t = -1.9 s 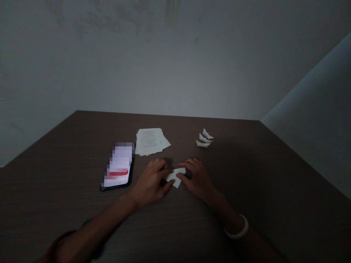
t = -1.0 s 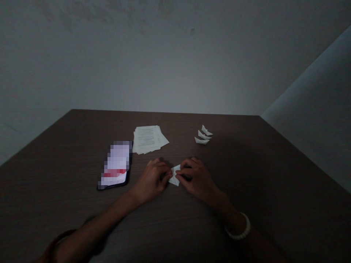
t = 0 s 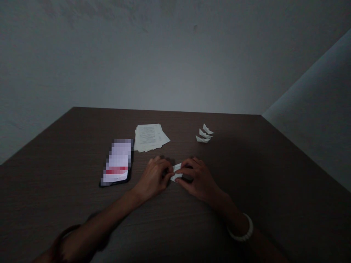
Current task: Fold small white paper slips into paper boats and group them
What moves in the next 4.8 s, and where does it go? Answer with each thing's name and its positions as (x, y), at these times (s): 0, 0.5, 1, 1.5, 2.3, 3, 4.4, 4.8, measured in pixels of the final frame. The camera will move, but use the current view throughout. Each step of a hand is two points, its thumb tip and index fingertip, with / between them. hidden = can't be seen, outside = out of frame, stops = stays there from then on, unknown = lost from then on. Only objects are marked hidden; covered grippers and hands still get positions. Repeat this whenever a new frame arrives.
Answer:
right hand: (177, 180)/(175, 174) (177, 180)/(173, 175) (177, 180)/(174, 175) (177, 180)/(175, 174) (177, 181)/(176, 174) (177, 181)/(174, 173) (180, 184)/(174, 183) (177, 184)/(174, 183)

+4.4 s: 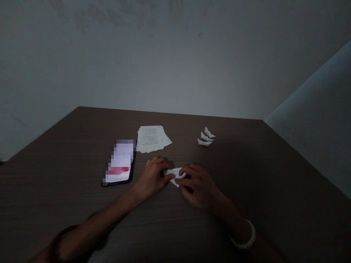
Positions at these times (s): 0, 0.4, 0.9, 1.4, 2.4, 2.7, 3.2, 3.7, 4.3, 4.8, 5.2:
left hand: (174, 176)/(173, 170) (170, 172)/(170, 171) (169, 171)/(171, 170) (171, 173)/(171, 168) (172, 175)/(174, 169) (171, 175)/(173, 173) (172, 174)/(174, 175) (172, 174)/(175, 176) (174, 172)/(176, 174) (171, 177)/(175, 179) (170, 179)/(177, 177)
right hand: (182, 185)/(175, 184) (178, 185)/(175, 184) (179, 183)/(174, 178) (177, 182)/(177, 164) (176, 185)/(179, 170) (179, 179)/(180, 171) (178, 174)/(178, 173) (179, 173)/(178, 175) (179, 172)/(179, 173) (184, 175)/(179, 177) (182, 176)/(178, 176)

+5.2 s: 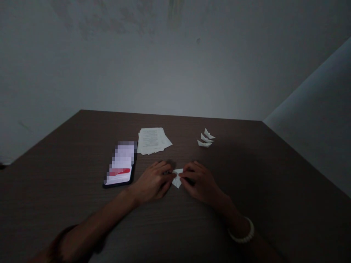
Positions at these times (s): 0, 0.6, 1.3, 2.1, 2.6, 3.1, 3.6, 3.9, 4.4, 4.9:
left hand: (170, 181)/(177, 179) (170, 182)/(177, 179) (170, 182)/(177, 179) (170, 183)/(181, 176) (170, 182)/(177, 178) (170, 182)/(179, 177) (169, 184)/(176, 179) (167, 186)/(174, 180) (166, 189)/(171, 186) (166, 188)/(165, 192)
right hand: (182, 178)/(179, 178) (183, 174)/(182, 175) (185, 172)/(185, 173) (184, 172)/(185, 173) (189, 171)/(188, 172) (181, 173)/(183, 171) stops

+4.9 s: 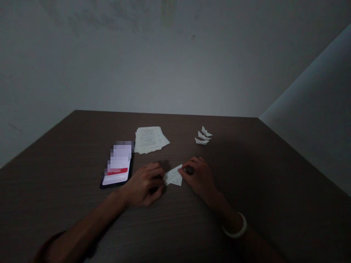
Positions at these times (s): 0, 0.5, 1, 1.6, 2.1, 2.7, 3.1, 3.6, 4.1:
left hand: (164, 186)/(163, 191) (165, 187)/(166, 188) (166, 186)/(167, 188) (165, 183)/(167, 182) (166, 181)/(174, 173) (162, 172)/(166, 168) (161, 170)/(163, 167) (164, 173)/(167, 171) (167, 174)/(168, 175)
right hand: (180, 170)/(183, 170) (173, 175)/(176, 174) (174, 173)/(177, 172) (187, 167)/(186, 168) (182, 175)/(175, 175) (182, 177)/(172, 172) (181, 178)/(168, 171) (181, 177)/(171, 172) (186, 177)/(185, 177)

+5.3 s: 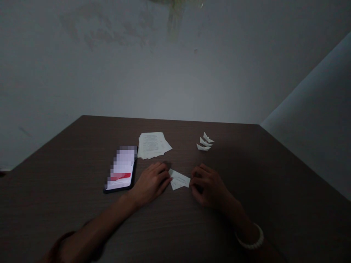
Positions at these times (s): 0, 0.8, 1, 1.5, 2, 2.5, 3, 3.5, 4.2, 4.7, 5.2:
folded white paper slip: (179, 180) (177, 180) (176, 179) (176, 180) (176, 179) (176, 179) (175, 173) (175, 176) (177, 180) stops
left hand: (171, 179)/(168, 181) (170, 181)/(169, 176) (169, 180)/(167, 176) (169, 181)/(166, 177) (168, 180)/(166, 177) (167, 180)/(169, 172) (168, 173)/(170, 175) (170, 181)/(169, 186) (175, 186)/(171, 188) (174, 184)/(172, 189) (174, 181)/(176, 184)
right hand: (192, 185)/(191, 188) (183, 184)/(183, 179) (183, 183)/(182, 178) (181, 184)/(182, 178) (181, 184)/(180, 177) (180, 184)/(181, 178) (183, 174)/(180, 174) (181, 182)/(179, 182) (184, 184)/(183, 185) (182, 182)/(183, 184) (181, 180)/(181, 182)

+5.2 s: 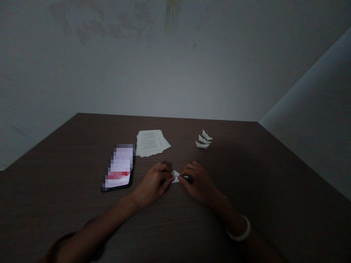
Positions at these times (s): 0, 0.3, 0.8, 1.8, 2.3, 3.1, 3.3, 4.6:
right hand: (180, 177)/(180, 178) (179, 177)/(180, 178) (179, 176)/(180, 178) (183, 176)/(182, 177) (184, 182)/(178, 184) (187, 177)/(179, 178) (186, 174)/(178, 172) (183, 182)/(175, 184)

